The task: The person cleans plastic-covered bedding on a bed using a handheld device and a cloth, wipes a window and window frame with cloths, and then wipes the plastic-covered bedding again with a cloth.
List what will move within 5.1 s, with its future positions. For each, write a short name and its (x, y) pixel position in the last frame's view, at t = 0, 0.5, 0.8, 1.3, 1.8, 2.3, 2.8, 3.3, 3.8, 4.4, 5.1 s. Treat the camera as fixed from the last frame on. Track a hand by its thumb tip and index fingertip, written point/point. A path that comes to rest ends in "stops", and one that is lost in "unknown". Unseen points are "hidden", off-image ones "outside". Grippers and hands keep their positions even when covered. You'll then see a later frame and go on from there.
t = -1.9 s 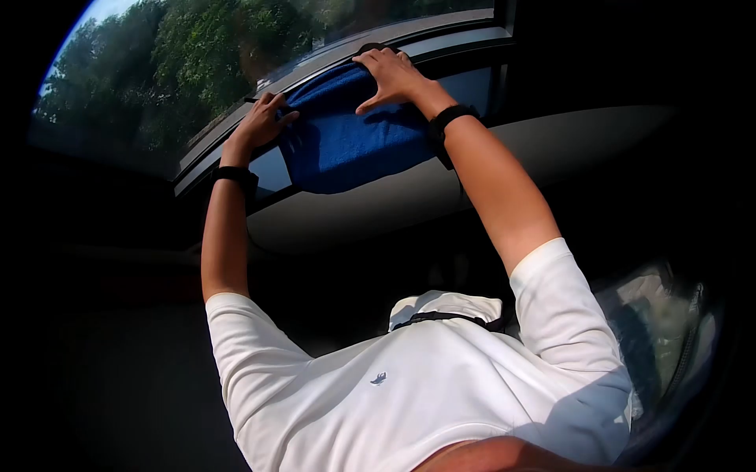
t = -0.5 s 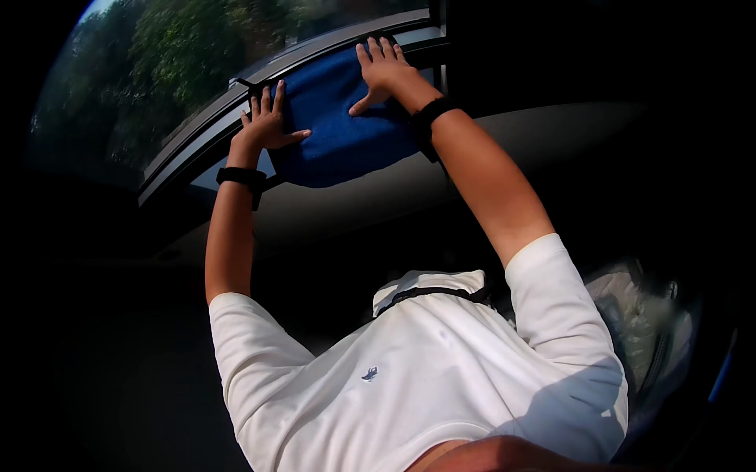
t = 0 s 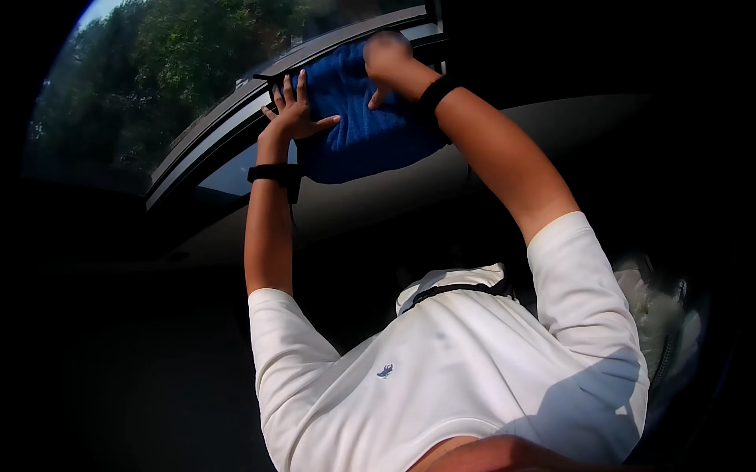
blue and grey microfiber cloth: (358, 112) (363, 108) (389, 109) (349, 119) (298, 144) (313, 121) (287, 146) (325, 124) (307, 128) (341, 181) (321, 192)
left hand: (337, 121)/(303, 70) (340, 115)/(309, 64) (350, 120)/(320, 64) (313, 136)/(276, 93) (256, 109)/(227, 120) (318, 96)/(273, 81) (266, 130)/(242, 130) (406, 255)/(408, 244) (402, 256)/(403, 251) (334, 197)/(347, 189) (304, 191)/(303, 179)
right hand: (379, 113)/(367, 61) (392, 101)/(399, 31) (416, 107)/(418, 34) (361, 124)/(360, 50) (305, 140)/(300, 76) (308, 125)/(288, 108) (290, 114)/(261, 88) (333, 94)/(325, 58) (331, 116)/(328, 86) (413, 213)/(415, 196) (408, 249)/(406, 250)

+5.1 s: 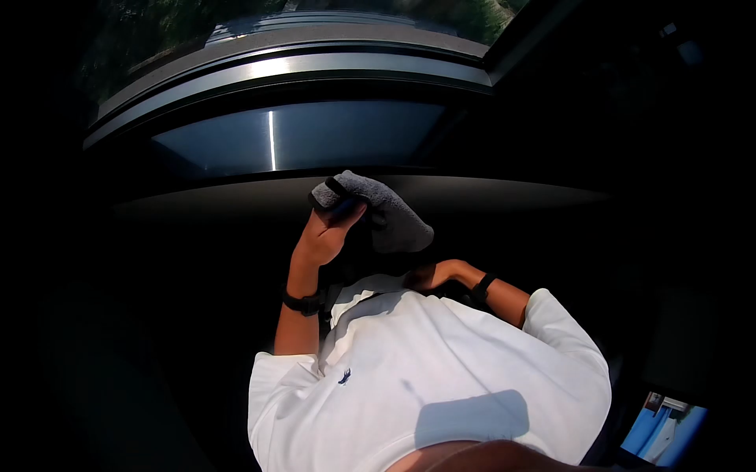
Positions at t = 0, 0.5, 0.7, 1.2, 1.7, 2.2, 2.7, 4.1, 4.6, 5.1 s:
blue and grey microfiber cloth: (376, 210) (336, 163) (345, 164) (345, 166) (343, 169) (365, 176) (388, 157) (331, 299) (329, 292) (331, 290)
left hand: (350, 199)/(356, 184) (354, 152)/(355, 149) (360, 148)/(359, 147) (356, 150)/(357, 156) (353, 156)/(354, 153) (352, 149)/(355, 146) (387, 144)/(383, 143) (345, 302)/(340, 294) (337, 301)/(336, 288) (340, 305)/(334, 287)
right hand: (412, 290)/(404, 288) (419, 303)/(420, 307) (403, 305)/(398, 307) (386, 315)/(376, 308) (387, 325)/(387, 320) (409, 315)/(394, 307) (463, 319)/(457, 311) (417, 296)/(404, 287) (400, 301)/(391, 290) (409, 294)/(397, 289)

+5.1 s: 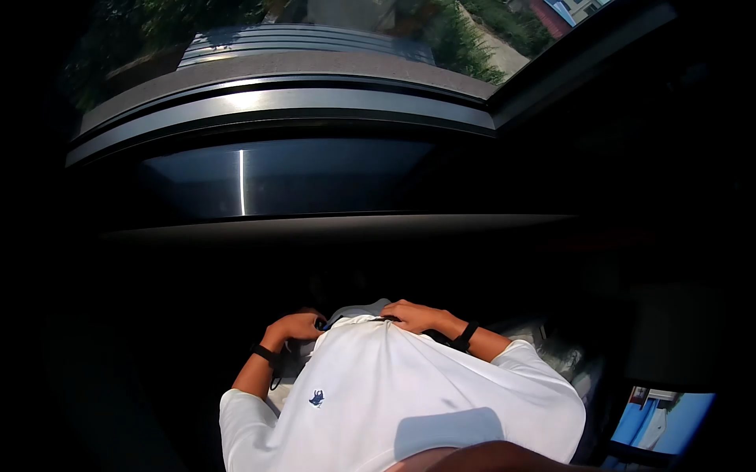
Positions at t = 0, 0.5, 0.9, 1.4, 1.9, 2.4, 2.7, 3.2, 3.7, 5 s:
blue and grey microfiber cloth: (320, 323) (320, 323) (285, 329) (293, 323) (303, 311) (359, 287) (331, 249) (310, 224) (325, 183) (365, 182)
left hand: (330, 337)/(322, 320) (335, 334)/(328, 327) (331, 331)/(329, 326) (321, 322)/(313, 310) (315, 326)/(312, 312) (345, 298)/(328, 292) (284, 247)/(270, 236) (288, 319)/(289, 307) (240, 356)/(243, 352) (314, 233)/(331, 199)
right hand: (393, 323)/(382, 319) (393, 320)/(387, 316) (391, 322)/(393, 317) (358, 320)/(361, 317) (346, 321)/(351, 319) (331, 305)/(332, 288) (376, 271)/(389, 255) (305, 217)/(312, 181) (326, 166)/(342, 144) (360, 174)/(386, 159)

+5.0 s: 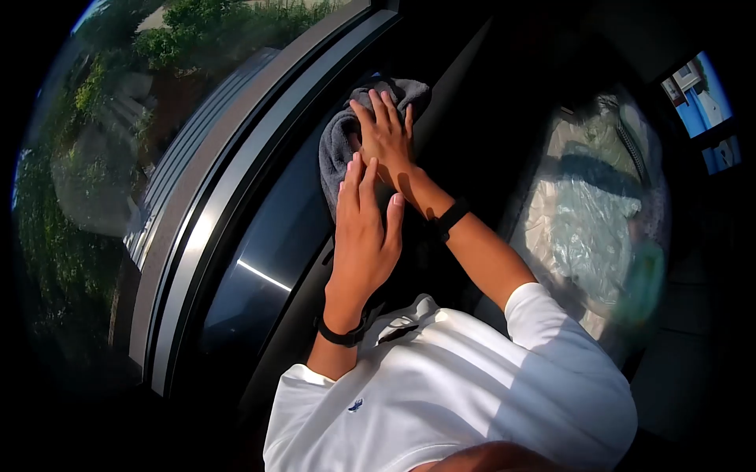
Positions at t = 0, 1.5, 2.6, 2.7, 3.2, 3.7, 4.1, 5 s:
blue and grey microfiber cloth: (364, 132) (458, 37) outside outside outside outside outside (556, 14)
left hand: (396, 200)/(375, 162) (471, 35)/(456, 21) (498, 1)/outside (499, 1)/outside (494, 6)/outside outside outside (556, 18)/(554, 12)
right hand: (353, 131)/(356, 99) (473, 28)/(472, 18) outside outside (502, 6)/outside (520, 15)/(518, 9) outside (569, 19)/(563, 20)

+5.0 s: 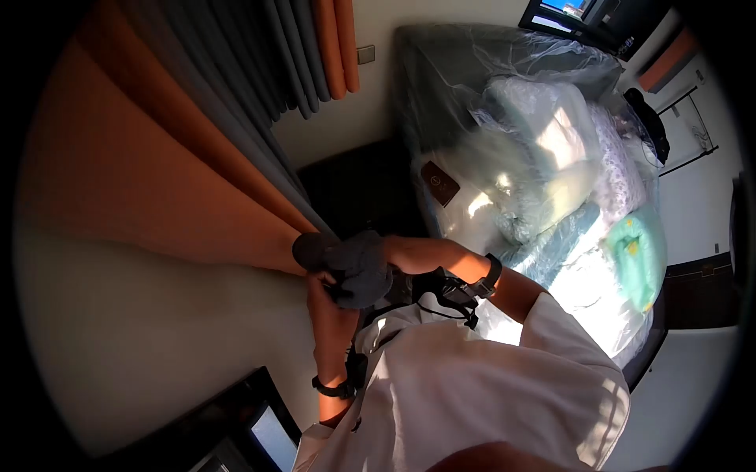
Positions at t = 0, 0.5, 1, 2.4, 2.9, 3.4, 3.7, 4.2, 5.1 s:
blue and grey microfiber cloth: (348, 269) (399, 170) (451, 42) (479, 34) (489, 34) (497, 34) (502, 34) (527, 27) (465, 24)
left hand: (357, 279)/(339, 264) (359, 158)/(366, 165) (423, 34)/(422, 32) (437, 30)/(440, 14) unknown
right hand: (380, 244)/(367, 246) (443, 143)/(457, 165) (456, 44)/(465, 54) (482, 33)/(481, 27) unknown

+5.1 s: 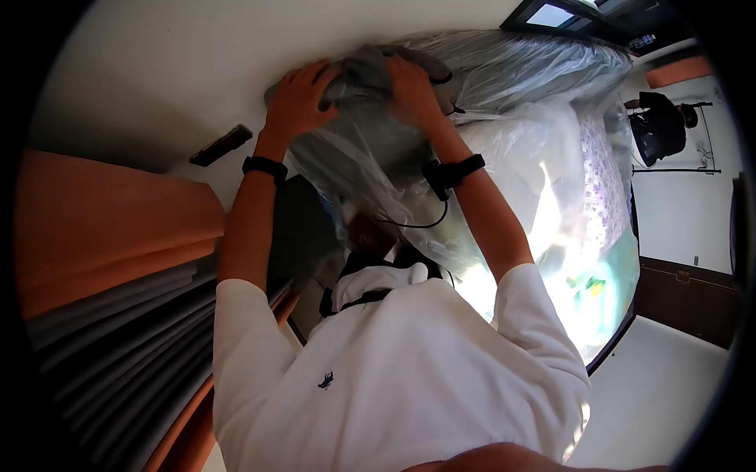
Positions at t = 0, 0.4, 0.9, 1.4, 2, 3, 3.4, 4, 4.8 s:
blue and grey microfiber cloth: (390, 73) (441, 73) (353, 69) (437, 44) (410, 63) (402, 54) (466, 41) (354, 75) (513, 209)
left hand: (329, 102)/(337, 64) (325, 102)/(335, 60) (320, 68)/(313, 49) (334, 68)/(327, 69) (339, 64)/(328, 59) (303, 91)/(303, 73) (291, 95)/(296, 79) (297, 96)/(293, 79) (447, 164)/(462, 148)
right hand: (377, 96)/(374, 67) (432, 77)/(442, 49) (324, 105)/(325, 77) (435, 57)/(445, 32) (375, 93)/(380, 61) (373, 78)/(378, 49) (466, 46)/(478, 34) (328, 104)/(328, 82) (487, 206)/(503, 194)

